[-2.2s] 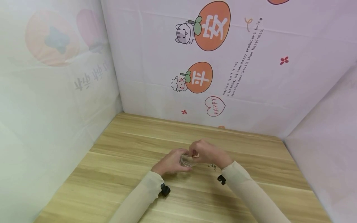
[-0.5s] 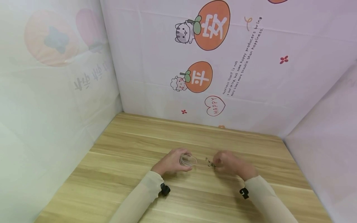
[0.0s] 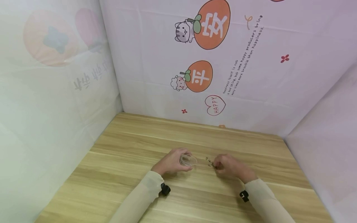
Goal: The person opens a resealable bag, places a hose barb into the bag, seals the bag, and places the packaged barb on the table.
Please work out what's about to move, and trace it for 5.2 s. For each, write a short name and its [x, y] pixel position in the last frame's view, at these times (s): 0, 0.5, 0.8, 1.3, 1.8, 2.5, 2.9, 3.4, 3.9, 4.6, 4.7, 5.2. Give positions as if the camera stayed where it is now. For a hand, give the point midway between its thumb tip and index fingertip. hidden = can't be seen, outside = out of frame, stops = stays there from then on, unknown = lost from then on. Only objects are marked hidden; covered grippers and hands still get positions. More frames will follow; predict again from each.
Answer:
small metal pin: [214, 167] [214, 167] [214, 167] [215, 165] [214, 162] [199, 155] [190, 155] hidden hidden hidden hidden hidden
right hand: [219, 170] [218, 169] [219, 169] [221, 168] [219, 161] [202, 156] [194, 157] [192, 157] [199, 155] [208, 156] [208, 157] [211, 159]

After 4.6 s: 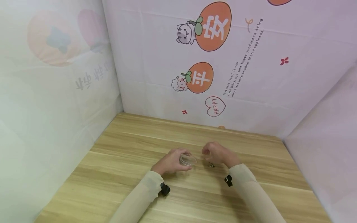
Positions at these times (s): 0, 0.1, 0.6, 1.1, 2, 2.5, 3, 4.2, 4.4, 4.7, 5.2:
small metal pin: hidden hidden [206, 158] [206, 159] [205, 159] [204, 158] [204, 155] [191, 155] [189, 156] hidden hidden
right hand: [208, 156] [208, 157] [211, 160] [210, 160] [210, 158] [210, 157] [209, 155] [196, 158] [194, 158] [194, 157] [204, 154]

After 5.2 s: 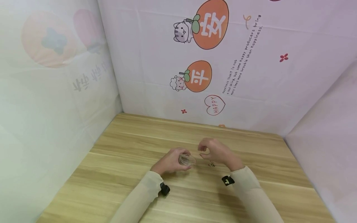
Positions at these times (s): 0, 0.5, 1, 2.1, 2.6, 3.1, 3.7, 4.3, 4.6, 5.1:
small metal pin: hidden hidden hidden [214, 164] [214, 164] [215, 165] [213, 162] [208, 159] [202, 158] [194, 156]
right hand: [203, 153] [211, 156] [216, 161] [217, 167] [218, 167] [219, 166] [220, 164] [213, 160] [207, 159] [198, 158]

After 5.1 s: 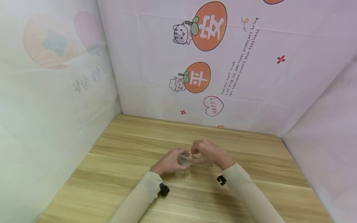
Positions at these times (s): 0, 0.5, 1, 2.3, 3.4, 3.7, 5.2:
small metal pin: hidden hidden hidden hidden [208, 163] [207, 162] [199, 155]
right hand: [197, 158] [194, 158] [202, 155] [211, 160] [213, 162] [213, 161] [203, 156]

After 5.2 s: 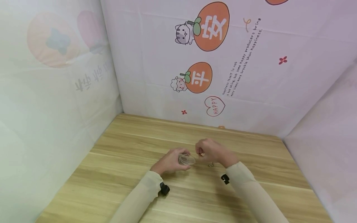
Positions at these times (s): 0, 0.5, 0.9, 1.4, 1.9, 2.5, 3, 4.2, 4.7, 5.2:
small metal pin: [200, 155] [191, 156] hidden hidden hidden hidden hidden hidden hidden hidden
small metal pin: hidden hidden hidden hidden hidden [210, 165] [210, 165] [208, 163] [208, 161] [203, 159]
right hand: [204, 156] [196, 158] [195, 158] [203, 156] [210, 162] [212, 167] [213, 167] [214, 164] [214, 161] [207, 160]

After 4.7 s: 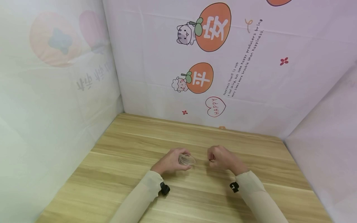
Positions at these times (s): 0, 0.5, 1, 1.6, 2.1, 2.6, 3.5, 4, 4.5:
small metal pin: [209, 161] [204, 160] [196, 157] [191, 156] hidden hidden hidden hidden hidden
right hand: [214, 161] [208, 160] [200, 159] [196, 158] [197, 156] [208, 156] [218, 163] stops

